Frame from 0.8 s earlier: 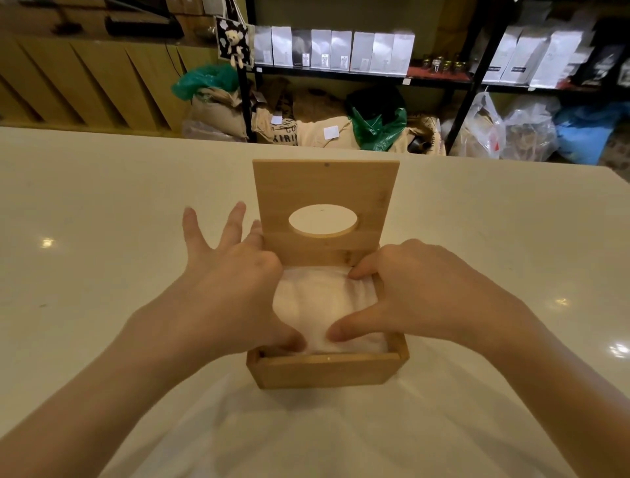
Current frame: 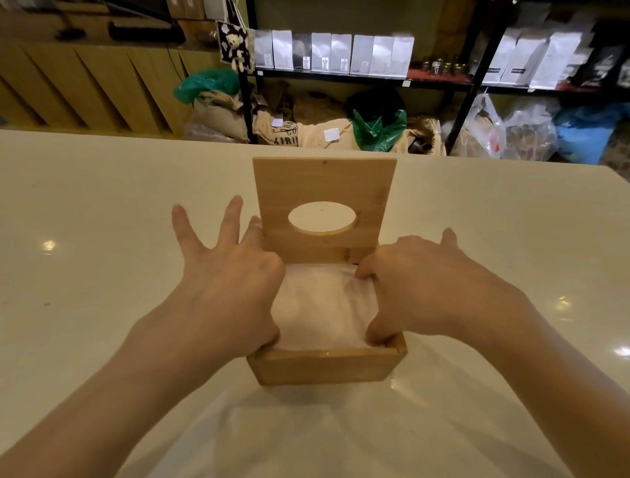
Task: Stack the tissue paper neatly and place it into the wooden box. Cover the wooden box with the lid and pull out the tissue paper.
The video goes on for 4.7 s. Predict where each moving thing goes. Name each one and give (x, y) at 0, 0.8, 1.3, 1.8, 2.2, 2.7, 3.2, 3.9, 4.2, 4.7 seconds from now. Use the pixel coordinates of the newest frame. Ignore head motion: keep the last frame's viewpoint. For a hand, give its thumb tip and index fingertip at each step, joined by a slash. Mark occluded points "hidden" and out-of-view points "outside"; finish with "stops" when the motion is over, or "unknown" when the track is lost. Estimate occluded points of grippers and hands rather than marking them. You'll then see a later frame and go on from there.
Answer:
wooden lid with oval hole: (323, 211) (323, 211) (323, 211) (323, 211) (323, 211) (324, 226) (325, 291) (320, 309) (322, 316) (316, 316)
white tissue paper: (323, 306) (326, 307) (325, 308) (320, 323) (320, 323) (320, 323) (320, 323) (320, 323) (320, 323) (310, 298)
left hand: (266, 322)/(265, 291) (321, 304)/(309, 273) (334, 308)/(328, 280) (314, 250)/(292, 223) (327, 210)/(309, 84) (305, 217)/(311, 183) (299, 323)/(313, 276) (314, 360)/(294, 271) (319, 366)/(293, 238) (321, 360)/(301, 242)
right hand: (367, 335)/(360, 283) (321, 299)/(327, 273) (317, 305)/(317, 282) (345, 231)/(338, 204) (337, 183)/(362, 77) (350, 211)/(337, 183) (357, 328)/(343, 269) (364, 342)/(343, 290) (329, 290)/(305, 276) (300, 303)/(286, 302)

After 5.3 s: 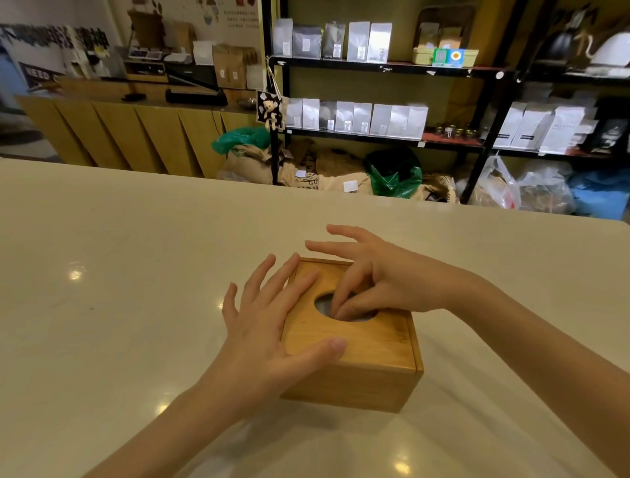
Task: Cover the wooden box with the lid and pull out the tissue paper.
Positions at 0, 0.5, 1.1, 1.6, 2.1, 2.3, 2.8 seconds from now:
white tissue paper: (335, 307) (347, 293) (350, 285) (350, 294) (361, 274) (358, 270) (358, 257)
left hand: (346, 350)/(332, 271) (352, 354)/(331, 268) (335, 277)/(340, 275) (333, 299)/(335, 294) (338, 298)/(344, 234) (321, 279)/(332, 221) (329, 253)/(311, 197)
right hand: (329, 314)/(319, 319) (336, 261)/(333, 273) (349, 246)/(336, 250) (360, 295)/(349, 282) (362, 304)/(388, 209) (377, 300)/(389, 216) (398, 262)/(405, 216)

